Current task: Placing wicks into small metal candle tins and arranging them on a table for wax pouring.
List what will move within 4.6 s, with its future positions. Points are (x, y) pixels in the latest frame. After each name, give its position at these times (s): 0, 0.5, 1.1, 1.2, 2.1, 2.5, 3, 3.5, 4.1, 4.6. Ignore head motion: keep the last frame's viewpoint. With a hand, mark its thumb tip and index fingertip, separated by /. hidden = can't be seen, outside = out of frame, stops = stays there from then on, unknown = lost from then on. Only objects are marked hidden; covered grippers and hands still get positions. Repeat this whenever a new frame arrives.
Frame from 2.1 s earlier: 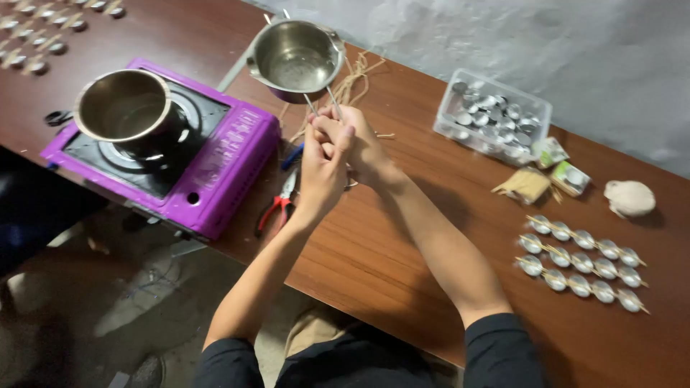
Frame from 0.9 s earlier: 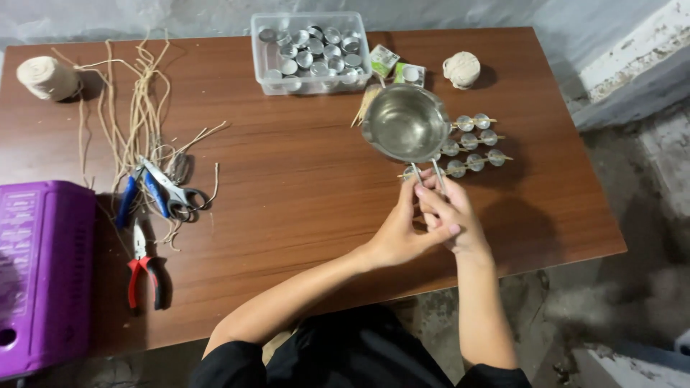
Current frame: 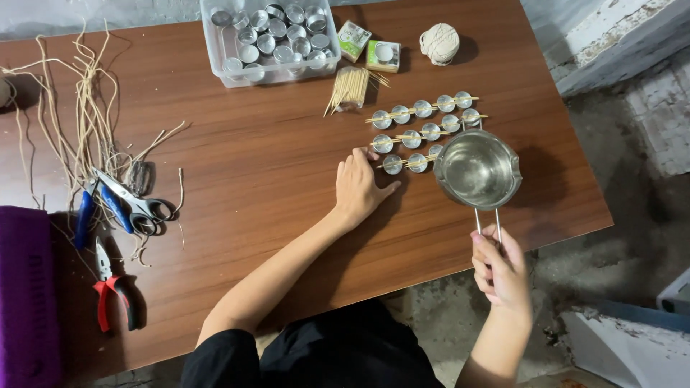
steel wax pouring pot: (477, 169) (473, 177) (449, 183) (440, 184) (397, 189) (396, 190) (395, 192) (395, 191) (390, 191) (388, 191)
small metal candle tin with toothpicks: (392, 164) (392, 165) (358, 195) (351, 199) (343, 212) stops
left hand: (397, 187)/(372, 160) (399, 180)/(374, 158) (358, 211)/(339, 182) (349, 216)/(329, 187) (336, 234)/(329, 184) (344, 234)/(324, 199) (337, 226)/(315, 195) (338, 224)/(330, 198) (340, 223)/(321, 193) (340, 223)/(320, 193)
right hand: (477, 236)/(477, 236) (473, 241)/(472, 241) (454, 245)/(453, 247) (446, 247)/(444, 248) (411, 250)/(411, 251) (409, 251)/(409, 252) (406, 251)/(407, 253) (404, 251)/(411, 260) (399, 250)/(405, 259) (397, 251)/(403, 260)

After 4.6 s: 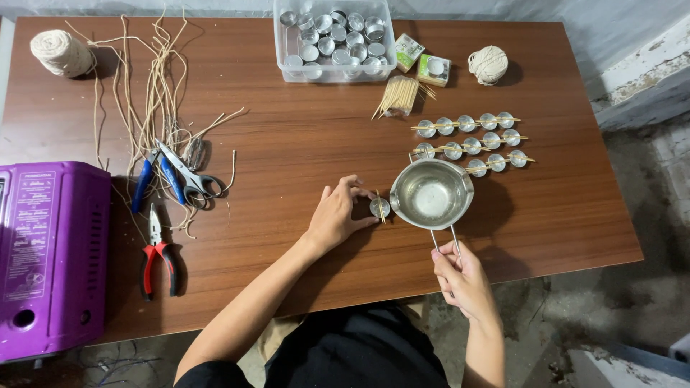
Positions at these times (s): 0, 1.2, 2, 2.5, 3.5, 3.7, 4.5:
small metal candle tin with toothpicks: (379, 207) (378, 207) (378, 208) (378, 207) (342, 178) (320, 168) (275, 149)
left hand: (377, 221)/(362, 189) (373, 224)/(359, 188) (374, 224)/(359, 188) (374, 224)/(359, 190) (348, 191)/(319, 166) (327, 181)/(295, 158) (289, 157)/(238, 145)

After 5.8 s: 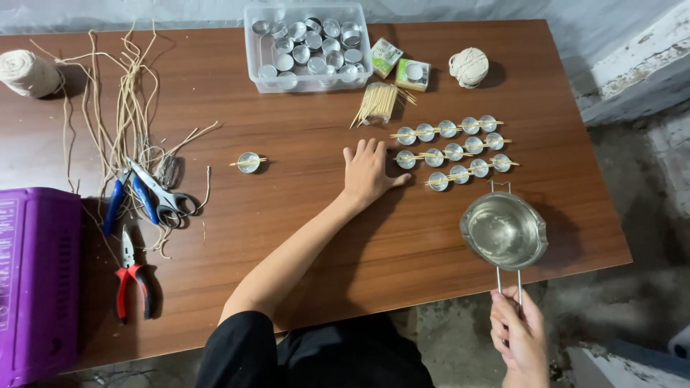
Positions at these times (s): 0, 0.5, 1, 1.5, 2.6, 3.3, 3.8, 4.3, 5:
steel wax pouring pot: (502, 230) (481, 220) (420, 206) (407, 204) (401, 206) (373, 202) (364, 198) (354, 192) (348, 190)
small metal candle tin with toothpicks: (405, 160) (392, 169) (327, 227) (323, 228) (323, 229) (291, 221) stops
left hand: (410, 178)/(389, 149) (395, 185)/(388, 163) (325, 249)/(334, 199) (349, 256)/(319, 197) (338, 242)/(300, 192) (307, 254)/(288, 192) (313, 244)/(297, 205) stops
right hand: (496, 295)/(495, 299) (478, 285)/(482, 292) (433, 271)/(440, 279) (420, 267)/(428, 275) (415, 267)/(423, 274) (390, 261)/(398, 267) (381, 255)/(389, 264) (372, 252)/(373, 255) (364, 250)/(365, 251)

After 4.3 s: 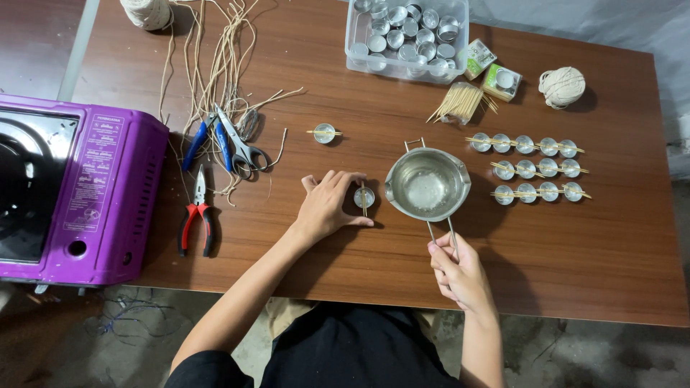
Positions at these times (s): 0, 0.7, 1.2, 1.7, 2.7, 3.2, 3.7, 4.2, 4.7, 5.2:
small metal candle tin with toothpicks: (364, 196) (364, 198) (365, 198) (364, 198) (365, 197) (365, 198) (364, 197) (365, 197) (359, 179) (354, 158)
left hand: (372, 228)/(363, 177) (372, 229)/(363, 180) (372, 229)/(363, 181) (371, 230)/(362, 182) (371, 233)/(363, 181) (364, 227)/(358, 176) (364, 217)/(358, 176) (363, 214)/(358, 173) (361, 194)/(343, 154) (360, 173)/(326, 138)

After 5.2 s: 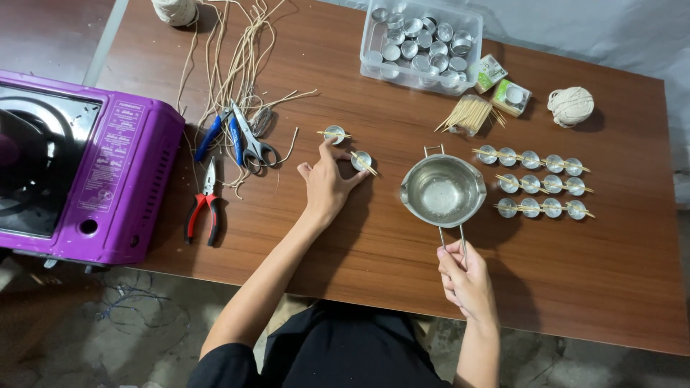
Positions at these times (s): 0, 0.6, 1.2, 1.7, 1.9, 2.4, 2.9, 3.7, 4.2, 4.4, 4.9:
small metal candle tin with toothpicks: (361, 161) (360, 155) (360, 156) (357, 149) (356, 146) stops
left hand: (366, 176)/(335, 140) (366, 171)/(335, 140) (357, 172)/(365, 148) (361, 162)/(358, 138) (360, 161)/(356, 136) (357, 159)/(355, 133) (360, 159)/(356, 133) (365, 149)/(363, 141) (361, 146)/(351, 145) (360, 144)/(353, 138) (359, 142)/(350, 137)

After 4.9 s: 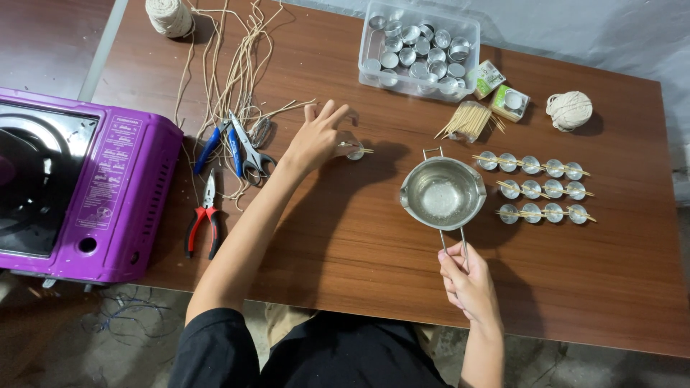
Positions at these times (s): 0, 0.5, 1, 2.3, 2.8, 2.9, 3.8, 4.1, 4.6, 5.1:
steel wax pouring pot: (442, 193) (443, 192) (442, 192) (449, 200) (537, 249) (552, 258) (566, 263) (553, 254) (515, 237) (506, 232)
small metal candle tin with toothpicks: (487, 161) (487, 161) (487, 161) (487, 161) (487, 161) (487, 161) (480, 161) (455, 187) (422, 208) (404, 212)
left hand: (360, 150)/(350, 146) (361, 147)/(358, 146) (360, 152)/(360, 143) (377, 137)/(376, 131) (473, 183)/(489, 144) (478, 180)/(495, 133) (479, 175)/(484, 137) (447, 199)/(466, 168) (419, 230)/(436, 179) (392, 229)/(423, 184)
right hand: (440, 253)/(449, 264) (440, 252)/(448, 263) (440, 252)/(448, 263) (450, 262)/(458, 272) (525, 321)/(532, 331) (535, 329)/(542, 339) (546, 332)/(553, 339) (537, 323)/(545, 333) (510, 305)/(517, 317) (501, 299)/(508, 310)

